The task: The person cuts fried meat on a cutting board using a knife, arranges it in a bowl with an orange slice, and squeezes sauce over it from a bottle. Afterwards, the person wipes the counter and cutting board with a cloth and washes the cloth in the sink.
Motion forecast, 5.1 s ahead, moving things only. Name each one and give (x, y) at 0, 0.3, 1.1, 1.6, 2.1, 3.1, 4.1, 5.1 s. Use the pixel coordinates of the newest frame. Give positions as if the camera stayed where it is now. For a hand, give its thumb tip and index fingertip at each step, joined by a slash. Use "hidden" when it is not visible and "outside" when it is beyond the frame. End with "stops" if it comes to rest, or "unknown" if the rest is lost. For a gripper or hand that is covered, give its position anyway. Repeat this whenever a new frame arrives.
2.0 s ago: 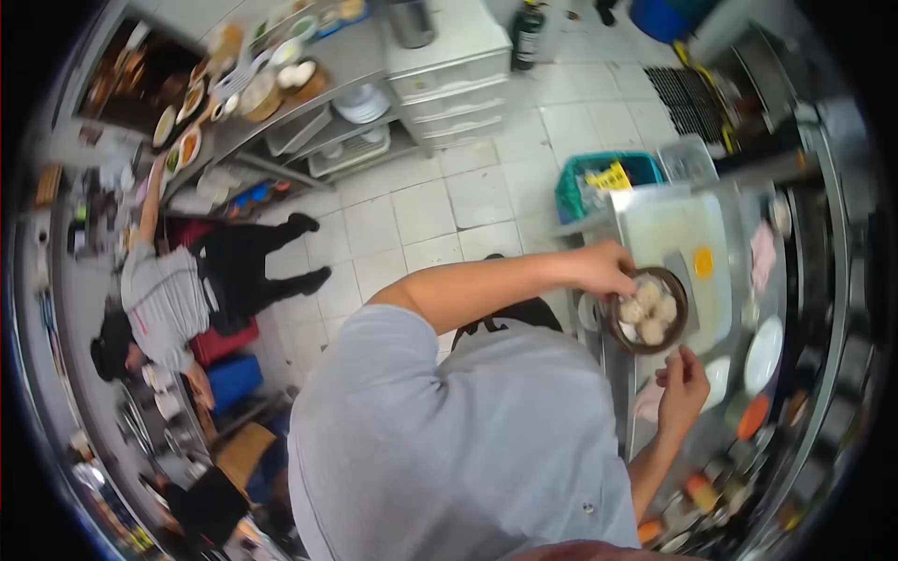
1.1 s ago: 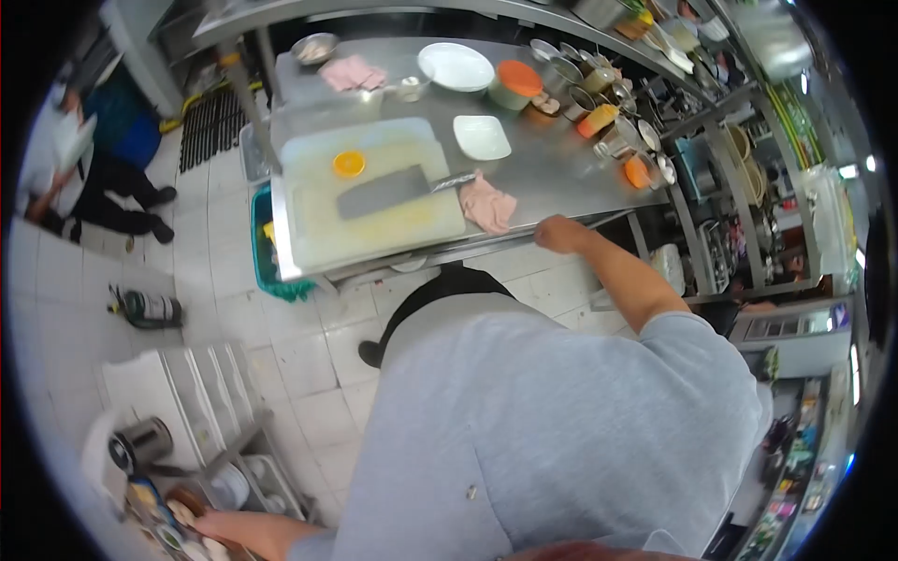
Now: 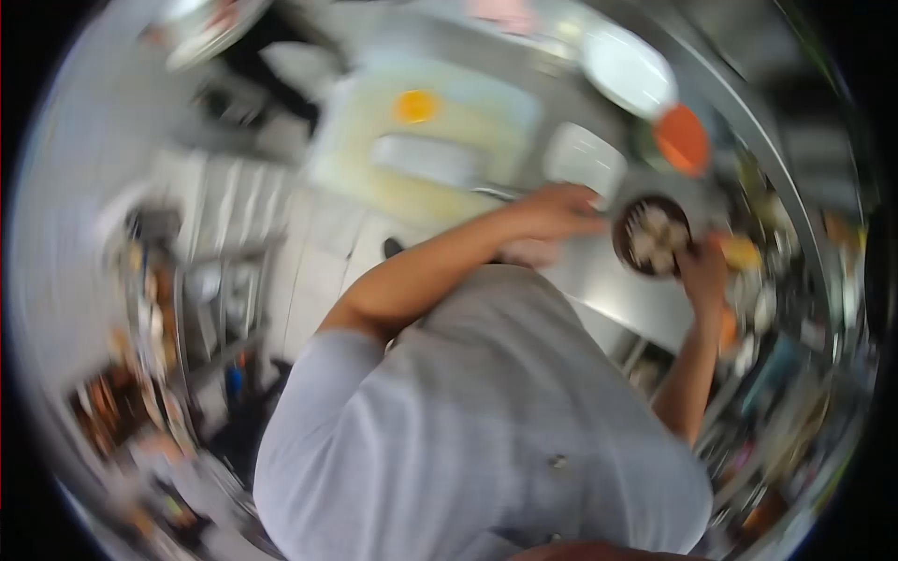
bamboo steamer of dumplings: (652, 234) (409, 239) (147, 281) (153, 286) (146, 281) stops
bamboo steamer of small dumplings: hidden hidden hidden hidden hidden hidden (693, 190) (173, 324)
left hand: (596, 225)/(590, 204) (396, 231)/(408, 211) (143, 295)/(149, 297) (144, 294)/(148, 291) (325, 282)/(321, 271) (389, 188)/(356, 156) (375, 143)/(355, 129) (174, 339)/(178, 326)
right hand: (678, 247)/(680, 254) (483, 212)/(487, 188) (460, 314)/(468, 307) (510, 311)/(516, 305) (667, 222)/(668, 235) (620, 256)/(630, 269) (690, 218)/(696, 216) (166, 315)/(165, 300)

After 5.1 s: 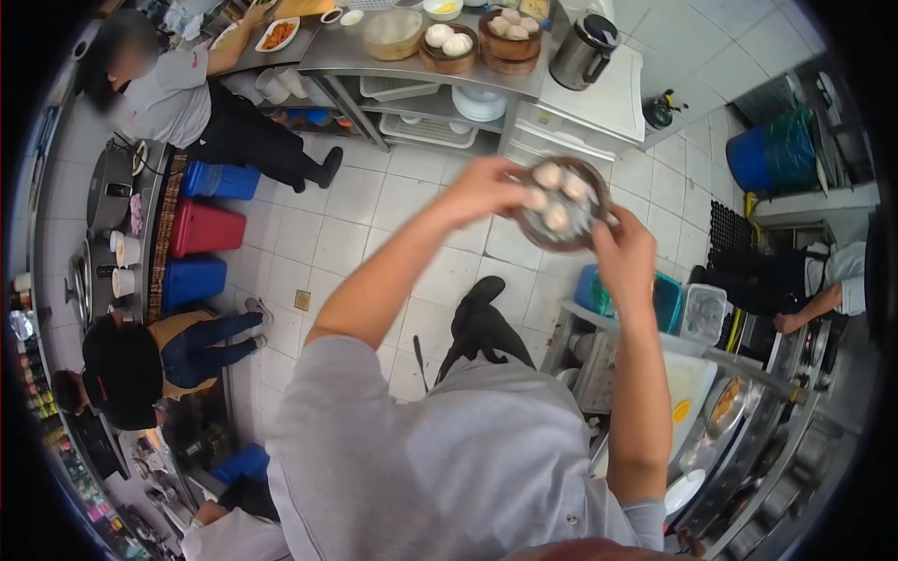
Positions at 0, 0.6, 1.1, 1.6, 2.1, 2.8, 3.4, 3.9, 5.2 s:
bamboo steamer of small dumplings: (560, 203) (337, 56) (336, 40) (336, 40) (336, 40) hidden hidden hidden hidden
pink cloth: (589, 492) (589, 492) (589, 492) (589, 492) (584, 481) (589, 539) (591, 541) (581, 540) (581, 540)
steel cleaver: (645, 436) (645, 436) (645, 436) (645, 436) (645, 436) (645, 436) (645, 436) (645, 436) (666, 451)
left hand: (534, 199)/(529, 182) (323, 66)/(325, 74) (336, 80)/(339, 83) (475, 282)/(469, 276) (595, 477)/(592, 473) (573, 547)/(585, 546) (572, 549)/(578, 548) (664, 510)/(683, 506) (660, 450)/(670, 439)
right hand: (599, 226)/(607, 210) (504, 240)/(507, 219) (581, 434)/(586, 434) (573, 492)/(577, 488) (589, 483)/(598, 482) (473, 528)/(471, 524) (503, 492)/(502, 483) (627, 500)/(640, 496) (649, 495)/(654, 488)

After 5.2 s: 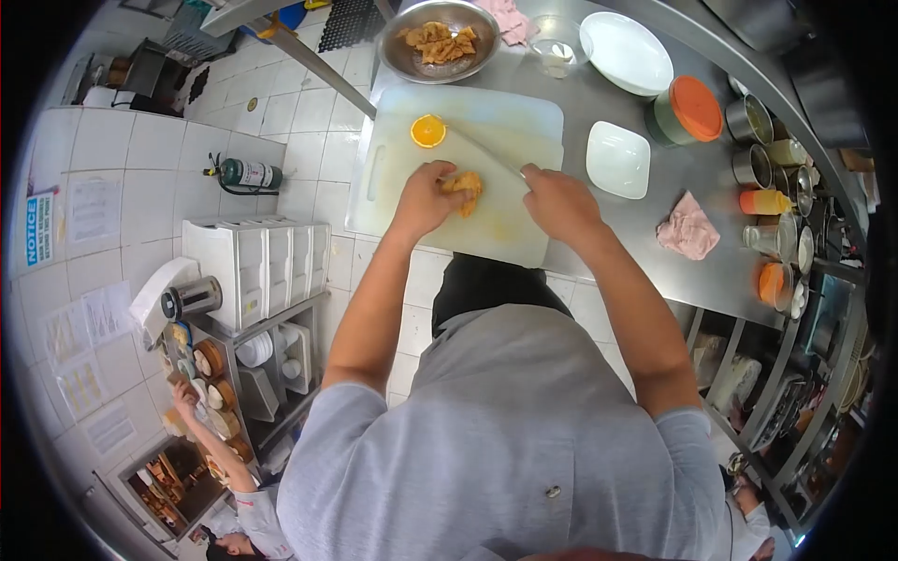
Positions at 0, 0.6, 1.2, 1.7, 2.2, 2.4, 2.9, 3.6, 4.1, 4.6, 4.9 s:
steel cleaver: (491, 154) (548, 213) (555, 225) (564, 218) (559, 212) (558, 208) (534, 232) (512, 225) (451, 181) (503, 229) (457, 197)
piece of fried meat: (464, 189) (463, 191) (463, 191) (463, 191) (463, 191) (463, 191) (469, 193) (471, 221) (469, 227) (472, 219) (471, 215)
piece of fried meat: hidden hidden (444, 47) (506, 164) (490, 157) stops
left hand: (464, 194)/(452, 173) (449, 41)/(441, 27) (433, 68)/(434, 27) (484, 182)/(494, 139) (408, 223)/(395, 185) (419, 228)/(403, 189) (467, 209)/(458, 171) (467, 238)/(458, 209) (463, 245)/(454, 220) (466, 236)/(454, 214) (468, 234)/(455, 214)
right hand: (542, 198)/(537, 181) (574, 294)/(578, 269) (568, 294)/(575, 271) (574, 287)/(580, 264) (578, 281)/(585, 257) (579, 279)/(584, 254) (576, 292)/(578, 270) (560, 281)/(558, 259) (495, 229)/(497, 215) (555, 276)/(553, 257) (515, 251)/(515, 239)

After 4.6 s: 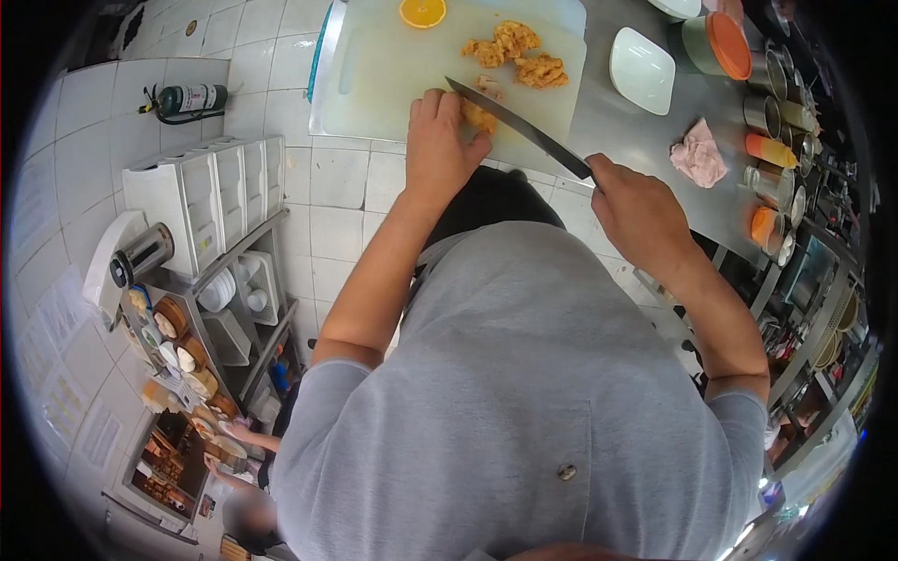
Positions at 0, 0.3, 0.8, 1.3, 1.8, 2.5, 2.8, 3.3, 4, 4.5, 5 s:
steel cleaver: (521, 128) (458, 87) (463, 72) (566, 121) (493, 118) (548, 95) (566, 118) (534, 137) (696, 193) (608, 161) (600, 157)
piece of fried meat: (480, 114) (480, 108) (476, 106) (478, 103) (478, 98) (473, 103) (473, 103) (485, 97) (650, 80) (638, 77) (638, 77)
left hand: (478, 134)/(464, 105) (481, 131)/(465, 106) (473, 139)/(456, 107) (412, 146)/(390, 112) (473, 133)/(459, 108) (398, 155)/(385, 117) (434, 138)/(419, 100) (525, 105)/(509, 74) (676, 94)/(672, 67) (437, 106)/(401, 63) (503, 79)/(511, 13)
right hand: (601, 191)/(599, 168) (547, 155)/(546, 141) (545, 128)/(539, 110) (630, 194)/(629, 174) (572, 185)/(574, 167) (607, 167)/(607, 149) (615, 194)/(616, 170) (560, 200)/(551, 188) (680, 250)/(675, 239) (634, 237)/(633, 214) (628, 230)/(632, 206)

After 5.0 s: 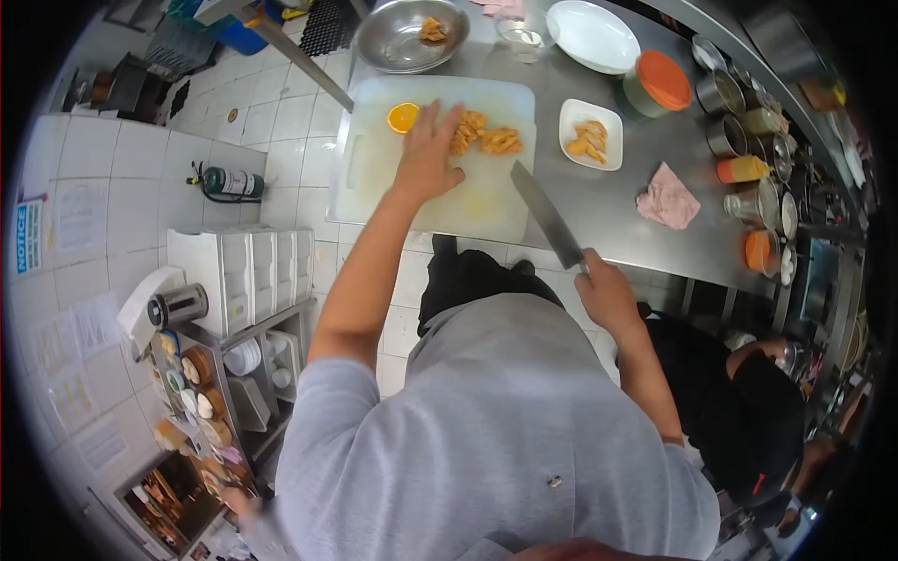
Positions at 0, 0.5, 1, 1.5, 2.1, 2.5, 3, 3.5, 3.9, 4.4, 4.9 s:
steel cleaver: (547, 216) (506, 199) (458, 192) (424, 171) (483, 159) (489, 193) (431, 177) (465, 181) (455, 186) (485, 156) (521, 206)
piece of fried meat: (467, 130) (444, 189) (446, 198) (443, 189) (443, 189) (440, 192) (439, 189) (439, 180) (442, 177) (439, 169) (461, 174)
left hand: (457, 166)/(452, 111) (456, 211)/(431, 162) (441, 213)/(428, 182) (445, 208)/(427, 180) (440, 216)/(416, 189) (439, 216)/(414, 190) (440, 216)/(416, 189) (436, 205)/(411, 177) (444, 205)/(424, 177) (426, 191)/(404, 168) (470, 190)/(461, 148)
right hand: (582, 276)/(586, 255) (548, 266)/(550, 246) (502, 245)/(509, 234) (483, 224)/(485, 212) (532, 212)/(532, 192) (541, 245)/(543, 228) (479, 224)/(483, 211) (527, 228)/(526, 211) (510, 231)/(511, 217) (536, 211)/(537, 195) (556, 262)/(556, 253)

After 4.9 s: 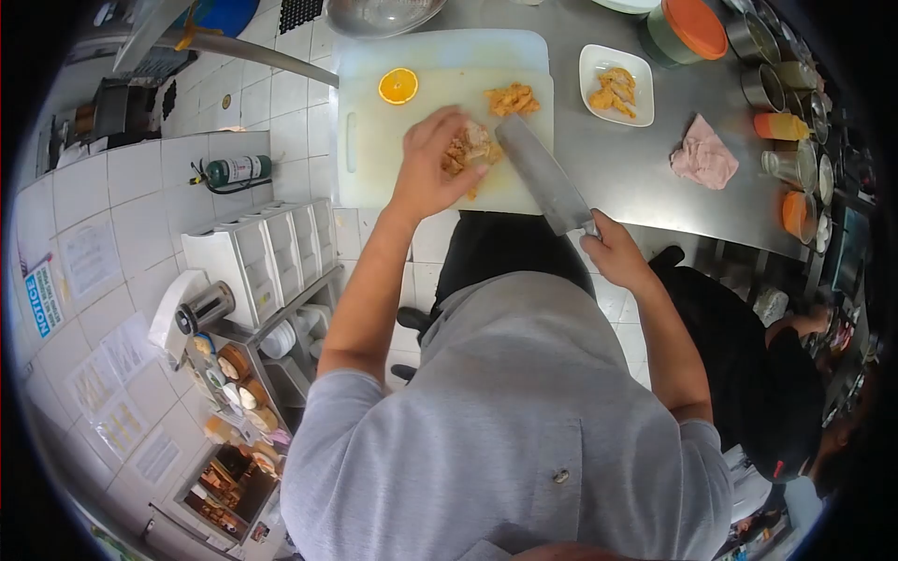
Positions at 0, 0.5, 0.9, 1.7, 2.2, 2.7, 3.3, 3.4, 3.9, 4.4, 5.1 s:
steel cleaver: (544, 175) (505, 175) (575, 172) (571, 182) (528, 178) (525, 179) (550, 191) (573, 192) (553, 186) (560, 169) (524, 160)
piece of fried meat: (471, 149) (469, 147) (559, 104) (609, 86) stops
piece of fried meat: (512, 100) (512, 100) (512, 100) (512, 100) (512, 100) (512, 100) (512, 100) (514, 98) (483, 150) (475, 153) (484, 152)
left hand: (483, 169)/(467, 120) (498, 166)/(463, 124) (582, 115)/(570, 81) outside (393, 1)/outside outside (470, 58)/(487, 29) (497, 103)/(519, 74) (418, 36)/(380, 5) (466, 145)/(456, 91) (484, 171)/(475, 137)
right hand: (586, 239)/(586, 227) (532, 226)/(524, 209) (584, 219)/(579, 209) (609, 262)/(613, 243) (563, 258)/(572, 237) (555, 258)/(563, 238) (593, 263)/(596, 238) (609, 266)/(611, 239) (595, 254)/(597, 229) (588, 241)/(594, 212) (578, 228)/(582, 213)

